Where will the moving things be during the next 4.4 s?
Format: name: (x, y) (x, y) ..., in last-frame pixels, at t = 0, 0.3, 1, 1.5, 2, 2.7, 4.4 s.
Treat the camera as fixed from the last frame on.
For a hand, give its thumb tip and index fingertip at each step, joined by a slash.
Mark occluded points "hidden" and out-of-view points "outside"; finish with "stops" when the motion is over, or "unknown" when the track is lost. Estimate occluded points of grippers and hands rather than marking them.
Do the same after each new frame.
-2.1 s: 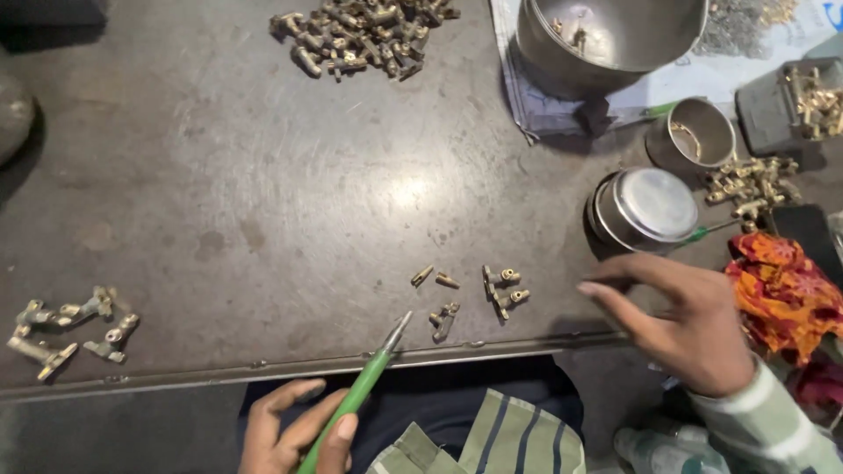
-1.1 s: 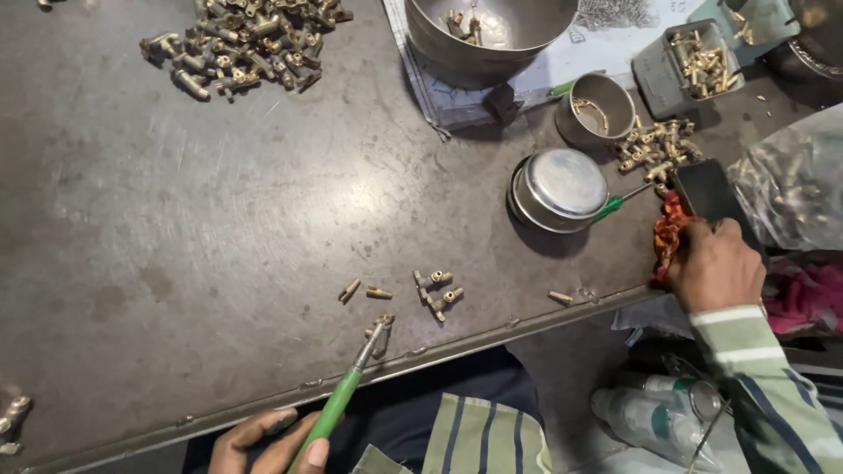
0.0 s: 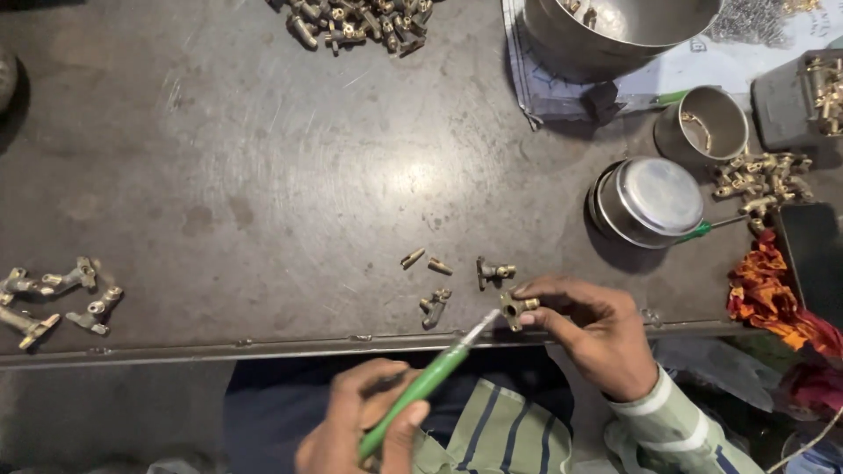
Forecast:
green-handled tool with metal tip: (428, 382) (400, 377) (394, 368) (427, 389) (442, 384) (460, 386) (511, 401)
orange and red patterned cloth: (774, 298) (774, 298) (774, 298) (774, 298) (774, 298) (774, 298) (660, 377)
small tapered brass plug: (439, 266) (439, 266) (471, 281) (497, 322) (501, 317) (535, 330) hidden
left hand: (412, 393)/(386, 368) (387, 391)/(365, 358) (380, 382)/(355, 357) (418, 398)/(403, 360) (419, 388)/(408, 360) (446, 409)/(436, 379) (485, 423)/(472, 382)
right hand: (535, 314)/(523, 296) (520, 324)/(516, 292) (483, 298)/(476, 275) (533, 335)/(521, 291) (773, 298)/(785, 276) (713, 319)/(712, 288) (689, 316)/(655, 305)

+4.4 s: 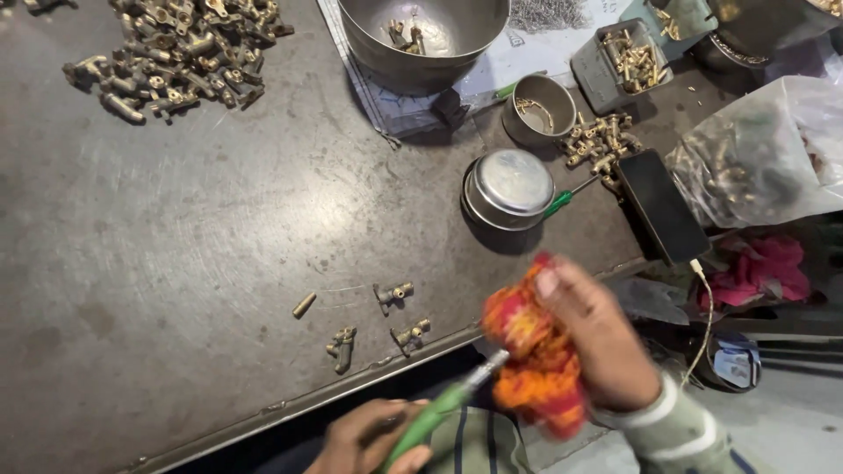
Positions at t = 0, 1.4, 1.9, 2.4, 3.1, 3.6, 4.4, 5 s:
green-handled tool with metal tip: (437, 412) hidden (340, 426) (331, 438) (401, 394) (383, 407) (347, 419) (387, 406)
orange and red patterned cloth: (536, 349) (632, 236) (627, 239) (627, 239) (627, 239) (627, 239) (575, 247) (474, 389)
small tapered brass plug: (521, 293) (521, 293) (521, 293) (512, 288) (456, 302) (441, 307) (412, 325) hidden
right hand: (550, 284)/(526, 282) (576, 246)/(611, 224) (552, 278)/(556, 265) (522, 301)/(522, 267) (477, 313)/(461, 304) (536, 290)/(528, 270) (610, 263)/(608, 253) (466, 331)/(443, 338)

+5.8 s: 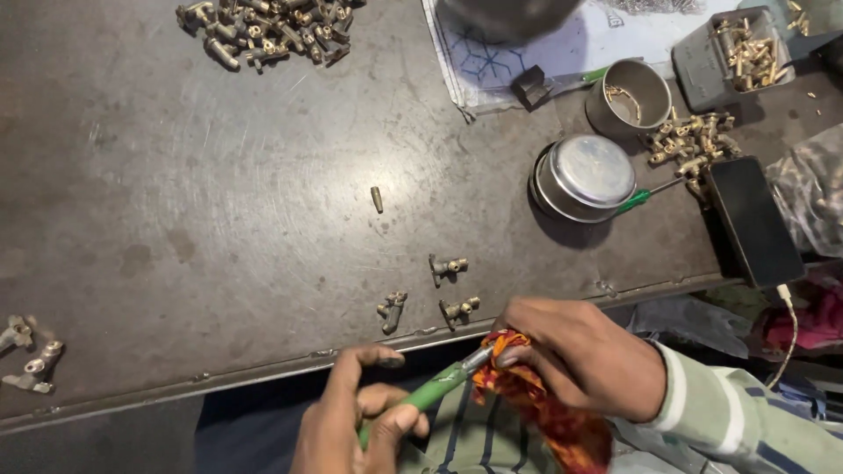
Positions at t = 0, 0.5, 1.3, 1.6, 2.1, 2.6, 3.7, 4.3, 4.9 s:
green-handled tool with metal tip: (431, 391) (420, 389) (392, 380) (386, 380) (386, 369) (344, 368) (401, 385) (416, 371) (434, 404)
orange and red patterned cloth: (543, 399) (563, 325) (666, 292) (628, 275) (643, 299) (589, 327) (617, 342) (549, 374) (507, 360)
small tapered brass plug: hidden hidden hidden hidden hidden (527, 273) (482, 309) hidden hidden
small tapered brass plug: hidden (501, 310) (468, 295) (460, 296) (458, 300) (424, 309) stops
left hand: (404, 402)/(394, 366) (400, 396)/(380, 355) (385, 376)/(352, 351) (377, 389)/(343, 360) (377, 375)/(350, 339) (344, 380)/(322, 345) (394, 392)/(369, 356) (386, 392)/(386, 366) (423, 402)/(401, 365)
right hand: (515, 356)/(505, 336) (598, 250)/(572, 251) (643, 224)/(658, 227) (608, 200)/(627, 208) (615, 241)/(597, 208) (541, 289)/(541, 263) (589, 234)/(572, 223) (519, 328)/(481, 317) (518, 352)/(501, 337)

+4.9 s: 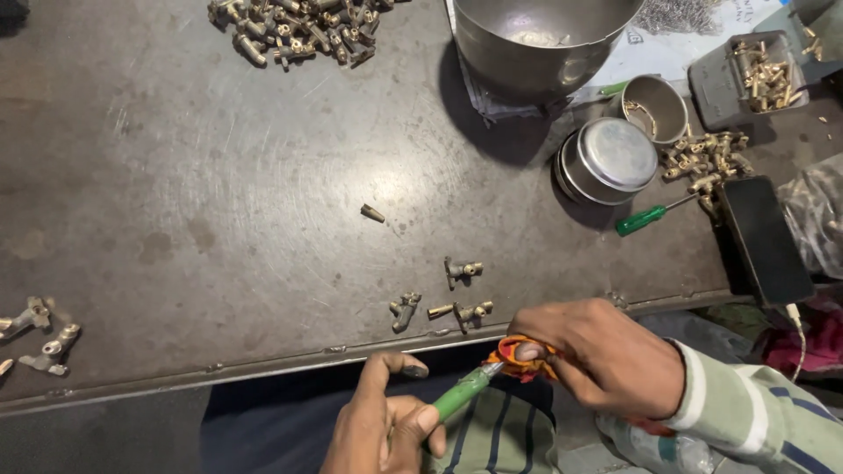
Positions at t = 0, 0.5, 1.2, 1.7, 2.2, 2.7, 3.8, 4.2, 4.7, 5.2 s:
green-handled tool with metal tip: (450, 402) (455, 394) (453, 392) (450, 402) (437, 395) (403, 394) (385, 389) (385, 383) (382, 388) (369, 389)
orange and red patterned cloth: (529, 361) (549, 378) (609, 343) (564, 373) (555, 308) (679, 258) (612, 254) (674, 268) (697, 250) (706, 240)
small tapered brass plug: hidden hidden (527, 332) (515, 330) (504, 329) (461, 324) (437, 315) (437, 312) (429, 317) (412, 317)
left hand: (439, 400)/(419, 362) (435, 390)/(422, 361) (439, 397)/(424, 358) (430, 401)/(416, 355) (415, 401)/(400, 349) (386, 407)/(365, 365) (372, 399)/(349, 361) (372, 395)/(346, 362) (366, 401)/(348, 363) (351, 410)/(331, 369)
right hand: (537, 355)/(520, 339) (515, 336)/(533, 365) (597, 262)/(553, 263) (544, 325)/(542, 342) (568, 288)/(578, 254) (733, 208)/(720, 185) (600, 247)/(635, 209) (682, 268)/(691, 237) (634, 275)/(695, 249) (658, 267)/(698, 257)

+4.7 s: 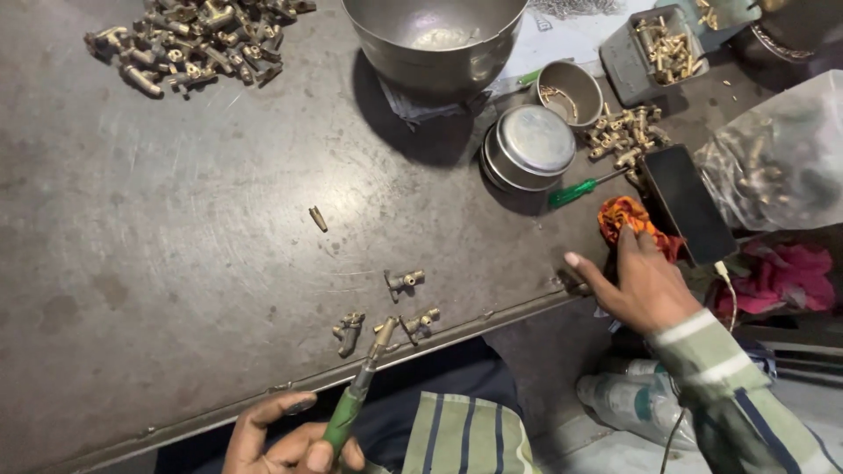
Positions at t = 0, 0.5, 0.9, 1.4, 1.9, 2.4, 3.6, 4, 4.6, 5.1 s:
green-handled tool with metal tip: (344, 417) (330, 422) (327, 422) (299, 446) (309, 435) (301, 421) (338, 426) (360, 427) (377, 425) (345, 413)
brass valve body: (419, 324) (419, 324) (419, 324) (419, 324) (419, 324) (419, 324) (423, 327) (404, 362) (420, 351) (411, 335)
brass valve body: (403, 282) (403, 282) (403, 282) (404, 279) (419, 264) (400, 257) (395, 274) stops
small tapered brass plug: (385, 334) (367, 337) (371, 334) (351, 345) (363, 330) (353, 322) (392, 352) hidden hidden hidden
left hand: (327, 436)/(305, 398) (312, 448)/(288, 407) (315, 437)/(288, 394) (290, 439)/(254, 419) (302, 437)/(277, 409) (297, 429)/(273, 404) (323, 445)/(299, 409) (339, 435)/(322, 399) (351, 440)/(331, 407) (336, 441)/(312, 423)
right hand: (580, 258)/(633, 223) (597, 250)/(633, 233) (586, 249)/(604, 235) (423, 282)/(408, 262) (443, 269)/(418, 249) (418, 268)/(403, 245) (436, 331)/(422, 313) (440, 366)/(398, 348) (436, 340)/(423, 336) (429, 337)/(411, 327)

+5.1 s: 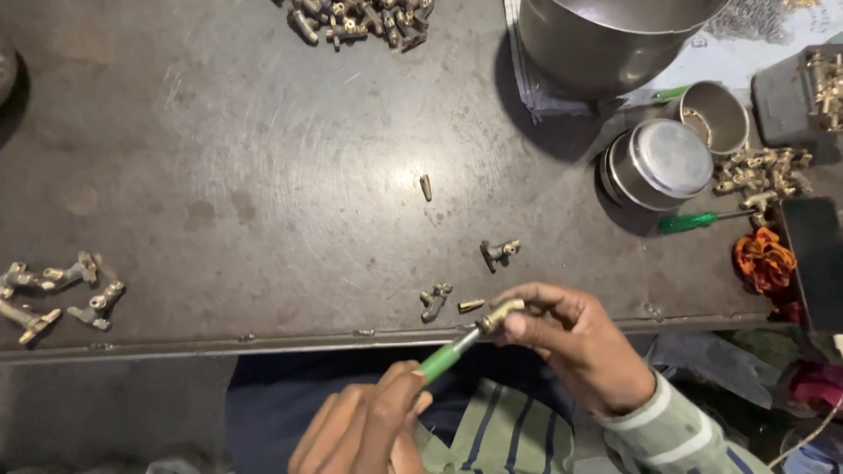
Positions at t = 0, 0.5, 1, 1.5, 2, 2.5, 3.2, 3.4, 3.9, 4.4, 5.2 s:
green-handled tool with metal tip: (432, 369) (459, 402) (568, 411) (566, 435) (559, 425) (426, 372) (454, 368) (464, 392) (449, 361) (476, 377) (470, 366)
brass valve body: (501, 316) (594, 282) (583, 358) (588, 397) (580, 380) (564, 286) (533, 313) (544, 318) (526, 305) (536, 306) (553, 309)
small tapered brass plug: hidden (521, 320) (511, 304) (510, 353) (503, 330) (508, 293) hidden hidden hidden hidden hidden
left hand: (417, 392)/(402, 369) (432, 393)/(433, 354) (459, 404)/(441, 322) (450, 383)/(498, 323) (461, 394)/(487, 330) (407, 376)/(385, 347) (437, 391)/(440, 378) (424, 390)/(413, 360) (424, 383)/(412, 356) (458, 386)/(440, 351) (451, 380)/(440, 352)
right hand: (520, 323)/(501, 309) (612, 282)/(584, 262) (552, 366)/(531, 331) (547, 398)/(530, 362) (541, 380)/(522, 342) (587, 275)/(550, 259) (550, 304)/(532, 308) (556, 320)/(539, 307) (552, 299)/(533, 289) (560, 296)/(537, 289) (585, 293)/(537, 286)

